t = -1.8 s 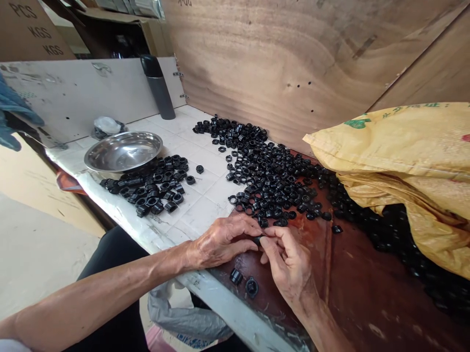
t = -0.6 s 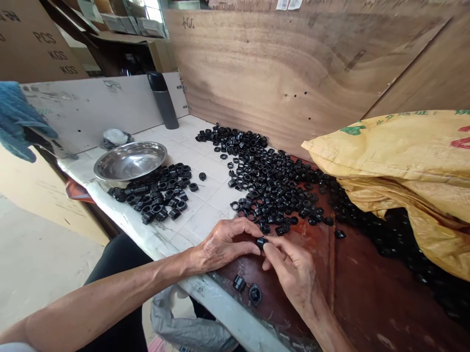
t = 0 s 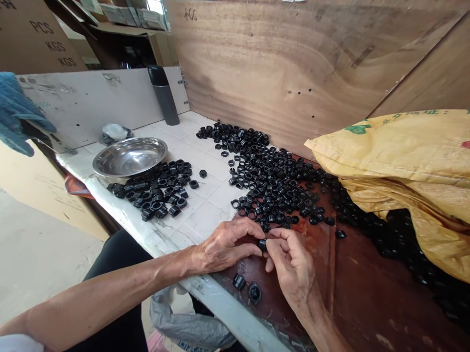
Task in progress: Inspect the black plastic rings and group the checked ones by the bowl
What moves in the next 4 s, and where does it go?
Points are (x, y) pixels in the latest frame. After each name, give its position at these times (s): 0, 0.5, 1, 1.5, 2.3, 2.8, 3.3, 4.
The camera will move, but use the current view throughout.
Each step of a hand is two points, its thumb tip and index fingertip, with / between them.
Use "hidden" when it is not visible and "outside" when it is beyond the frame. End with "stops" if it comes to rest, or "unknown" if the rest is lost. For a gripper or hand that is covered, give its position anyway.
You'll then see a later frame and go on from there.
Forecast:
left hand: (262, 253)/(266, 240) (260, 246)/(262, 235) (264, 248)/(262, 238) (263, 247)/(262, 237) (260, 252)/(267, 243) (261, 249)/(266, 241) stops
right hand: (269, 239)/(268, 237) (265, 246)/(267, 259) (266, 246)/(262, 240) (269, 246)/(268, 235) (266, 240)/(264, 253) (267, 241)/(264, 246) stops

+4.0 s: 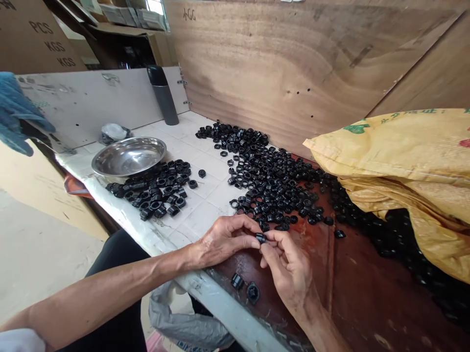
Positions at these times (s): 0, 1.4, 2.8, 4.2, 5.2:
black plastic ring: (261, 239) (275, 294) stops
black plastic ring: hidden (258, 239) (261, 240) hidden (258, 275)
black plastic ring: hidden hidden hidden (284, 228) (263, 228)
left hand: (260, 245)/(261, 238) (252, 244)/(260, 234) (256, 245)/(264, 236) (250, 258)/(260, 256) (246, 233)/(252, 226)
right hand: (264, 243)/(262, 242) (262, 243)/(262, 237) (266, 243)/(262, 239) (260, 245)/(266, 256) (268, 239)/(262, 223)

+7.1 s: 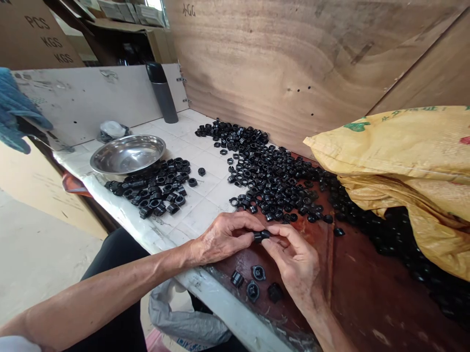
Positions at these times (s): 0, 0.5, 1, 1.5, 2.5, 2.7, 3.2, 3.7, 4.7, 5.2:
black plastic ring: (262, 235) (260, 234) (266, 234) (264, 237) (260, 232) (261, 236) (229, 265) stops
black plastic ring: hidden hidden hidden hidden hidden (286, 223) (286, 227) (270, 237) (262, 232) (263, 234)
left hand: (252, 236)/(268, 232) (252, 231)/(262, 229) (262, 241)/(267, 231) (263, 245)/(270, 236) (260, 239)/(267, 229) (258, 241)/(267, 233) (258, 249)/(239, 251) (242, 218)/(244, 216) (259, 239)/(263, 226) (262, 241)/(268, 230)
right hand: (266, 238)/(268, 232) (266, 239)/(266, 234) (270, 239)/(268, 233) (267, 237)/(268, 247) (266, 241)/(267, 245) (265, 240)/(263, 238) (282, 232)/(287, 227) (269, 238)/(270, 233) (270, 236)/(267, 231) (269, 234)/(271, 223)

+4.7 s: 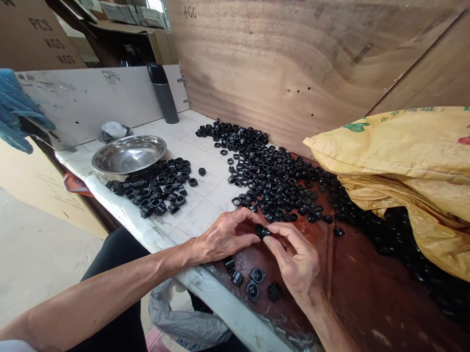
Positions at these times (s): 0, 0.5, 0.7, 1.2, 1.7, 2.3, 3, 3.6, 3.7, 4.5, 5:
black plastic ring: (262, 232) (263, 233) (264, 234) (260, 232) (264, 236) (264, 234) (264, 235) (262, 233) (261, 232) (244, 274) (244, 274)
black plastic ring: hidden hidden hidden hidden hidden hidden hidden hidden hidden (276, 220) (279, 229)
left hand: (259, 238)/(263, 226) (262, 240)/(268, 229) (261, 241)/(267, 230) (260, 238)/(265, 227) (260, 240)/(266, 230) (262, 239)/(269, 229) (262, 242)/(267, 230) (259, 238)/(264, 226) (259, 238)/(265, 227) (260, 239)/(254, 235) (251, 219)/(258, 205)
right hand: (270, 235)/(267, 231) (269, 234)/(271, 222) (269, 238)/(267, 227) (268, 239)/(261, 234) (264, 239)/(266, 232) (269, 236)/(268, 227) (270, 238)/(266, 230) (266, 242)/(268, 252) (266, 241)/(269, 253) (276, 230)/(277, 221) (276, 230)/(275, 225)

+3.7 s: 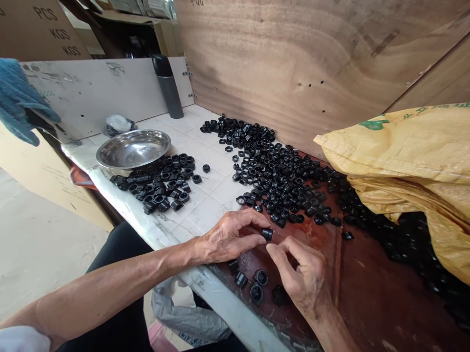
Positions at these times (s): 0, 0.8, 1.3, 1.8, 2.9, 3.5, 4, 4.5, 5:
black plastic ring: (267, 234) (246, 283) stops
black plastic ring: hidden (282, 221) (285, 231) (264, 231) (264, 226) (265, 228) (266, 228) (263, 224) (263, 231)
left hand: (266, 240)/(272, 229) (265, 241)/(259, 236) (256, 219)/(264, 205) (248, 219)/(256, 210) (265, 237)/(265, 218) (264, 237)/(269, 225) (265, 236)/(267, 225) (263, 233)/(265, 220) (261, 240)/(266, 230)
right hand: (273, 244)/(275, 256) (282, 231)/(283, 222) (282, 232)/(281, 226) (262, 233)/(260, 228) (270, 231)/(267, 224) (271, 232)/(271, 221) (273, 232)/(270, 225) (275, 230)/(270, 245) (265, 234)/(266, 233)

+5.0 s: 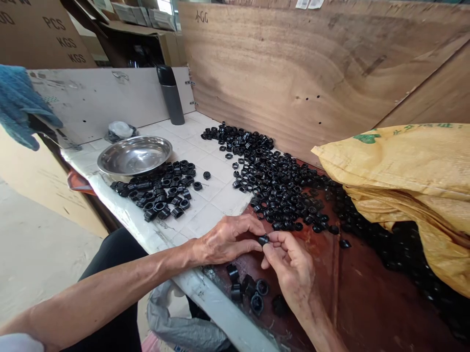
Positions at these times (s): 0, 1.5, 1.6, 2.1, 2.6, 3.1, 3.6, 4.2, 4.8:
black plastic ring: (264, 240) (247, 284) stops
black plastic ring: hidden (265, 236) (261, 236) (265, 237) (265, 238) (263, 236) (263, 234) (260, 252) (258, 269)
left hand: (261, 248)/(266, 239) (253, 238)/(262, 229) (255, 239)/(263, 229) (262, 244)/(272, 233) (263, 244)/(271, 234) (265, 243)/(270, 233) (263, 241)/(269, 232) (262, 261)/(254, 255) (258, 225)/(261, 228)
right hand: (266, 243)/(266, 241) (266, 239)/(265, 231) (266, 240)/(263, 233) (267, 241)/(269, 230) (268, 243)/(266, 236) (271, 241)/(267, 248) (268, 243)/(267, 246) (271, 238)/(273, 238) (281, 237)/(276, 235)

